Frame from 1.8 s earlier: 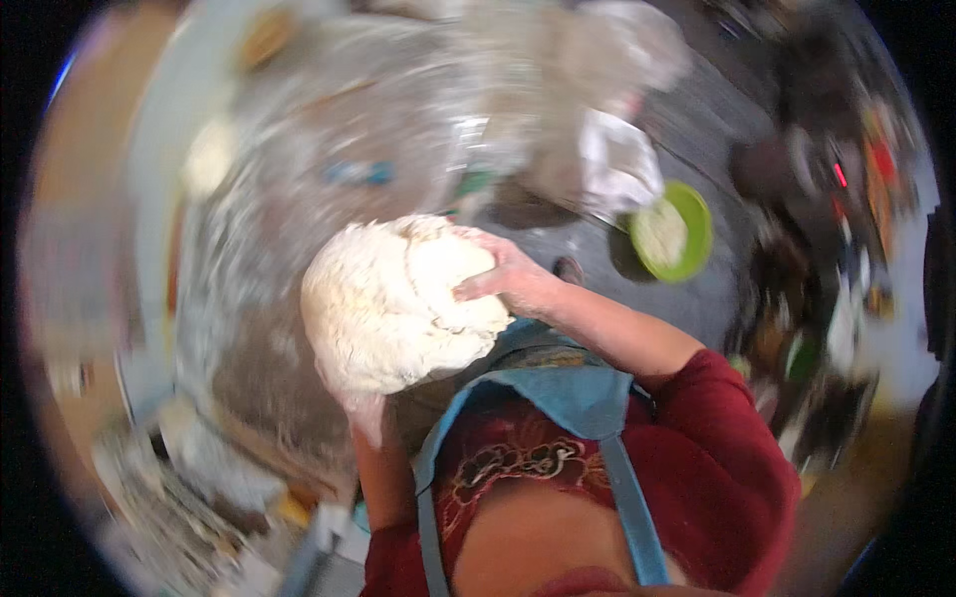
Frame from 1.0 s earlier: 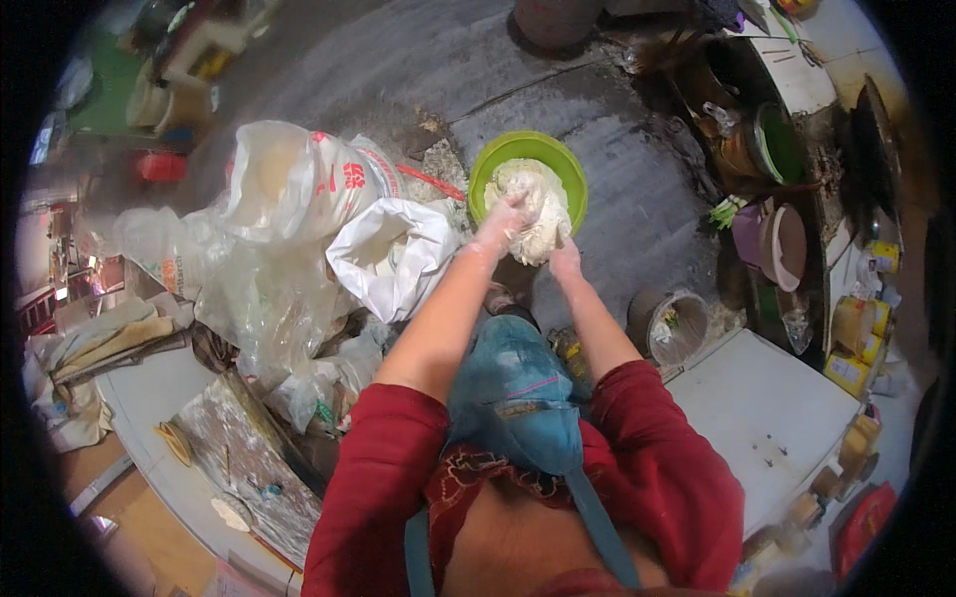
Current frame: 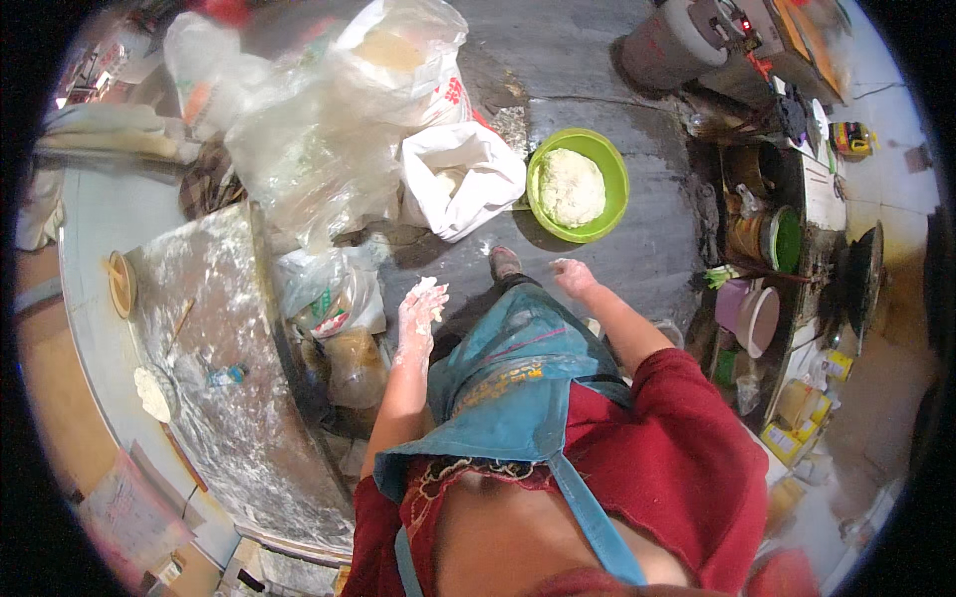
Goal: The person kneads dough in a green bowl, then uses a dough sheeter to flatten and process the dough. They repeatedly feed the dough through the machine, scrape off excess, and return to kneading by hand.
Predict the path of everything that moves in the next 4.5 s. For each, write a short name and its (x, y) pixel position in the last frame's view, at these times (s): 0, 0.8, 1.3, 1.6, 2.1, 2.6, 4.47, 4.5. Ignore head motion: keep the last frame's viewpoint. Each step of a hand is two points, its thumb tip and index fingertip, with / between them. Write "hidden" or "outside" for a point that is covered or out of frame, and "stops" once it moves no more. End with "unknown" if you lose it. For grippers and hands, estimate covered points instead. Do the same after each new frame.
large lump of dough: (572, 188) (572, 188) (572, 188) (572, 188) (568, 173) (576, 169) (597, 150) (597, 150)
left hand: (429, 292)/(432, 281) (501, 233)/(501, 228) (585, 180)/(580, 180) (574, 177)/(582, 163) (578, 166)/(586, 167) (566, 160)/(581, 159) (695, 146)/(690, 137) (691, 142)/(686, 138)
right hand: (560, 279)/(553, 266) (607, 254)/(606, 247) (625, 268)/(630, 263) (593, 201)/(608, 196) (578, 181)/(592, 178) (576, 175)/(580, 171) (657, 126)/(653, 134) (664, 124)/(653, 131)

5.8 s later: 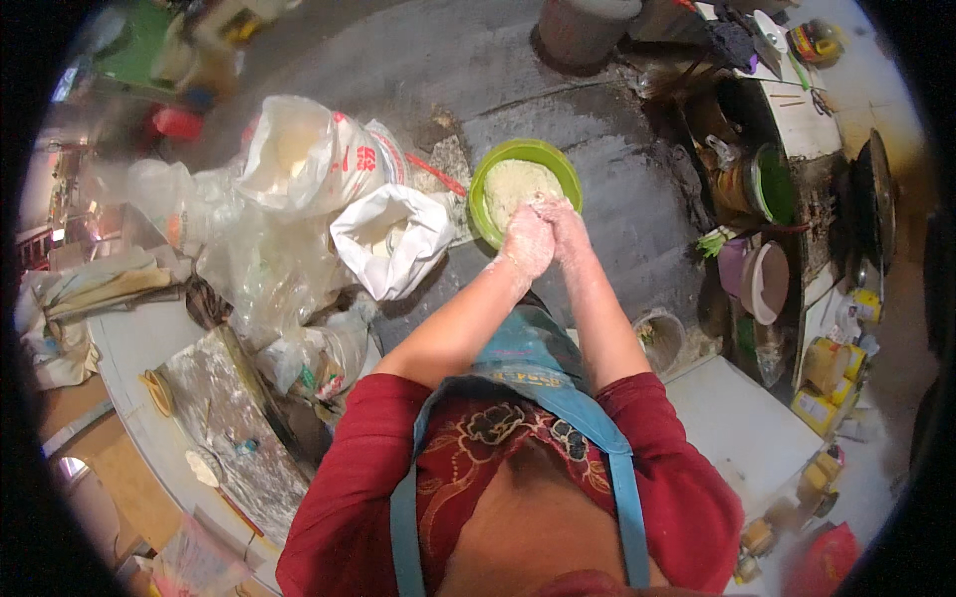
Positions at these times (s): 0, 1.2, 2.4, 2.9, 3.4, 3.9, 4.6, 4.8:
thin wooden stick: (209, 410) (209, 410) (209, 410) (209, 410) (207, 390) (277, 549) outside outside
left hand: (536, 200)/(555, 191) (351, 390)/(353, 377) (364, 547)/(374, 560) outside outside outside outside outside
right hand: (538, 205)/(537, 194) (550, 170)/(558, 165) (298, 481)/(299, 481) (246, 450)/(241, 448) (214, 393)/(207, 383) (271, 536)/(269, 536) outside outside

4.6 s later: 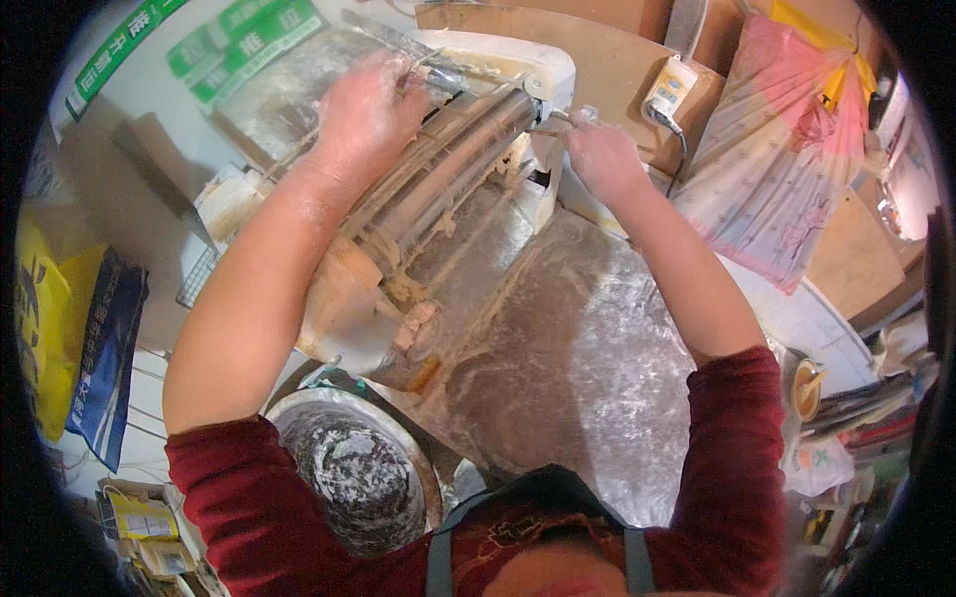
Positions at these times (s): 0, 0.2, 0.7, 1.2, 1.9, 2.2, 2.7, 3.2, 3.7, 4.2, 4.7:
thin wooden stick: (559, 131) (545, 154) (545, 124) (587, 141) (554, 171) (555, 166) (540, 122) (530, 144) (518, 200) (495, 227) (499, 202)
metal safety grille of the dough sheeter: (406, 63) (407, 61) (406, 61) (409, 62) (407, 72) (404, 75) (395, 76) (399, 72) (392, 80) (377, 94) (363, 110)
curled dough scrap: (517, 155) (517, 155) (517, 155) (517, 155) (502, 164) (498, 165) (550, 273) stops
left hand: (415, 89)/(411, 80) (420, 83)/(415, 75) (422, 84)/(414, 79) (427, 76)/(417, 74) (412, 90)/(410, 82) (410, 88)/(410, 84) (422, 93)/(418, 93) (428, 92)/(426, 93) (416, 95)/(422, 91) (409, 98)/(416, 94) (424, 101)/(431, 98)
right hand: (576, 140)/(577, 139) (564, 154)/(567, 152) (562, 144)/(562, 142) (607, 144)/(604, 139) (564, 183)/(564, 182) (557, 181)/(554, 174) (567, 148)/(559, 142) (551, 165)/(548, 160) (507, 195)/(512, 192) (480, 230)/(485, 228) (475, 222)/(481, 216)

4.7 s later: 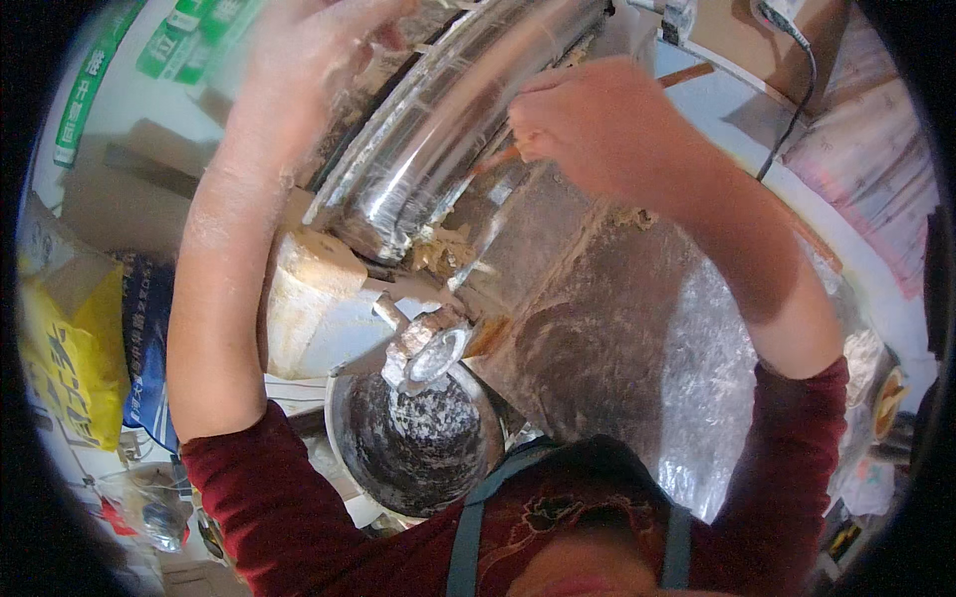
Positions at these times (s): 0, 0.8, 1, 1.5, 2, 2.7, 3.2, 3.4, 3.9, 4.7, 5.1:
thin wooden stick: (560, 131) (557, 227) (558, 244) (554, 246) (620, 208) (500, 244) (665, 324) (667, 324) (673, 325) (681, 328) (681, 328)
metal safety grille of the dough sheeter: (371, 32) (358, 72) (355, 74) (355, 73) (417, 24) (431, 14) (422, 21) (436, 5) outside (404, 19) (408, 47)
left hand: (398, 4)/outside outside outside outside (378, 4)/(397, 1) (382, 13)/(396, 12) (393, 0)/outside (400, 21)/(426, 13) (400, 43)/(416, 31) (422, 17)/(441, 21) (439, 42)/(442, 26)
right hand: (527, 163)/(536, 152) (559, 236)/(545, 220) (557, 247)/(558, 241) (546, 261)/(547, 251) (619, 232)/(621, 229) (477, 255)/(472, 245) (653, 325)/(654, 305) (620, 270)/(616, 230) (525, 92)/(514, 66) (412, 241)/(388, 214) (452, 254)/(435, 222)

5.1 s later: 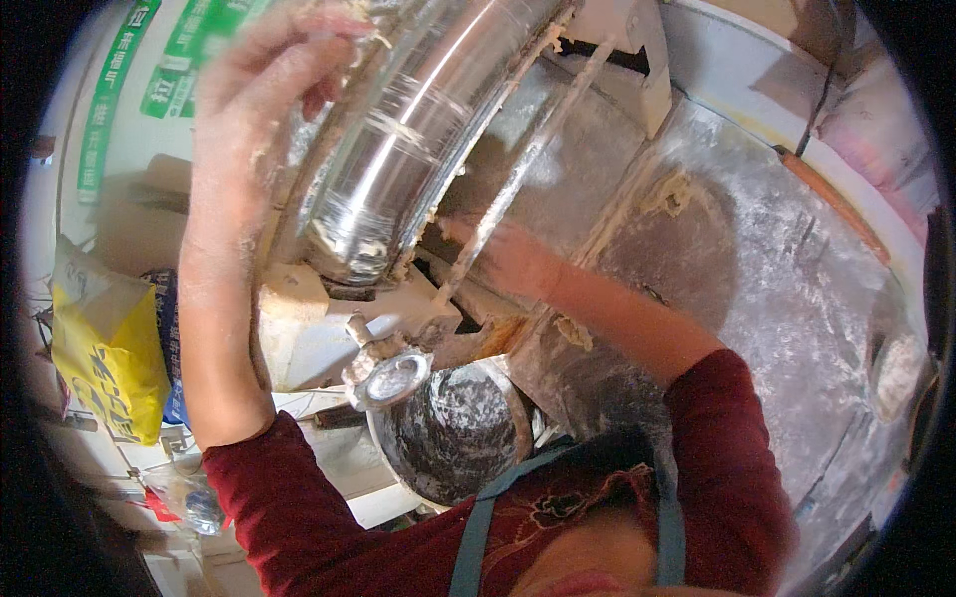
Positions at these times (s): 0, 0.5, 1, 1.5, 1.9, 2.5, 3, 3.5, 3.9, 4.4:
metal safety grille of the dough sheeter: (329, 75) (306, 92) (312, 87) (342, 35) (361, 16) (365, 19) (336, 64) (351, 17) (360, 3) (388, 29)
left hand: (354, 63)/(365, 41) (299, 47)/(324, 35) (320, 52)/(344, 41) (326, 59)/(348, 49) (330, 66)/(348, 58) (337, 85)/(358, 78) (337, 71)/(357, 63) (331, 56)/(346, 51) (349, 48)/(360, 51) (319, 69)/(316, 54)
right hand: (461, 255)/(442, 224) (386, 239)/(375, 224) (444, 257)/(428, 227) (502, 85)/(490, 62) (549, 92)/(541, 76) (540, 87)/(515, 90) (439, 202)/(417, 215) (567, 157)/(556, 152) (550, 48)/(560, 45) (632, 244)/(632, 224)

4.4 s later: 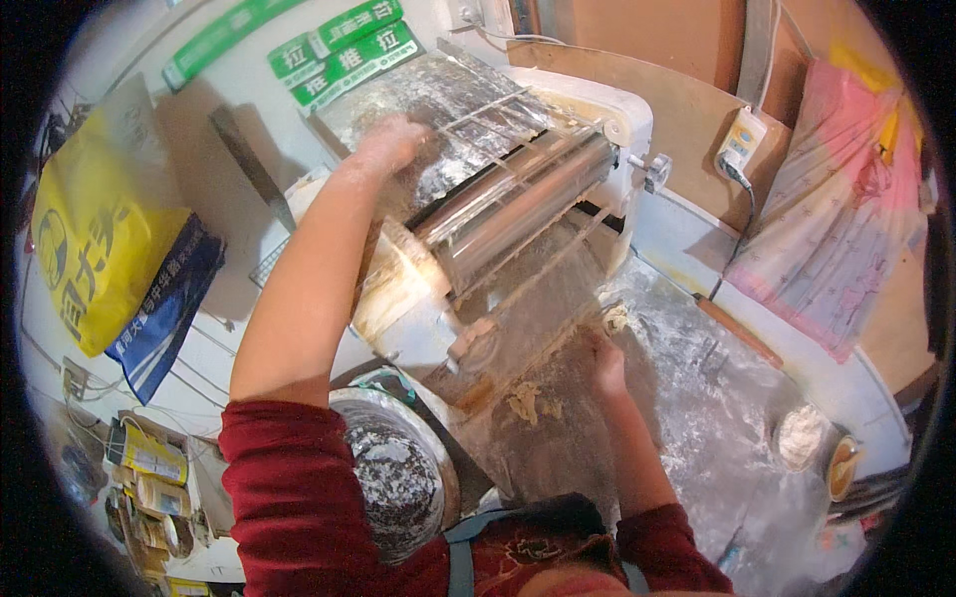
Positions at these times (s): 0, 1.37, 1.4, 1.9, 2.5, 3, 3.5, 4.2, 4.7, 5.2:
metal safety grille of the dough sheeter: (471, 137) (541, 216) stops
ragged dough scrap: (523, 401) (523, 401) (523, 401) (523, 401) (523, 401) (523, 401) (523, 401) (523, 401) (523, 401) (601, 410)
left hand: (424, 139)/(422, 125) (626, 195)/(617, 172) (630, 208)/(621, 183) (641, 392)/(643, 360) (563, 402)/(572, 392) (502, 433)/(507, 415) (510, 431)/(517, 412) (605, 368)/(619, 365) (515, 418)/(512, 395) (576, 412)/(580, 390)
right hand: (582, 345)/(584, 332) (645, 386)/(630, 397) (643, 388)/(630, 399) (680, 368)/(662, 347) (617, 309)/(619, 294) (619, 193)/(621, 182) (648, 327)/(647, 330) (614, 419)/(609, 402) (628, 413)/(632, 416) (638, 416)/(637, 424)

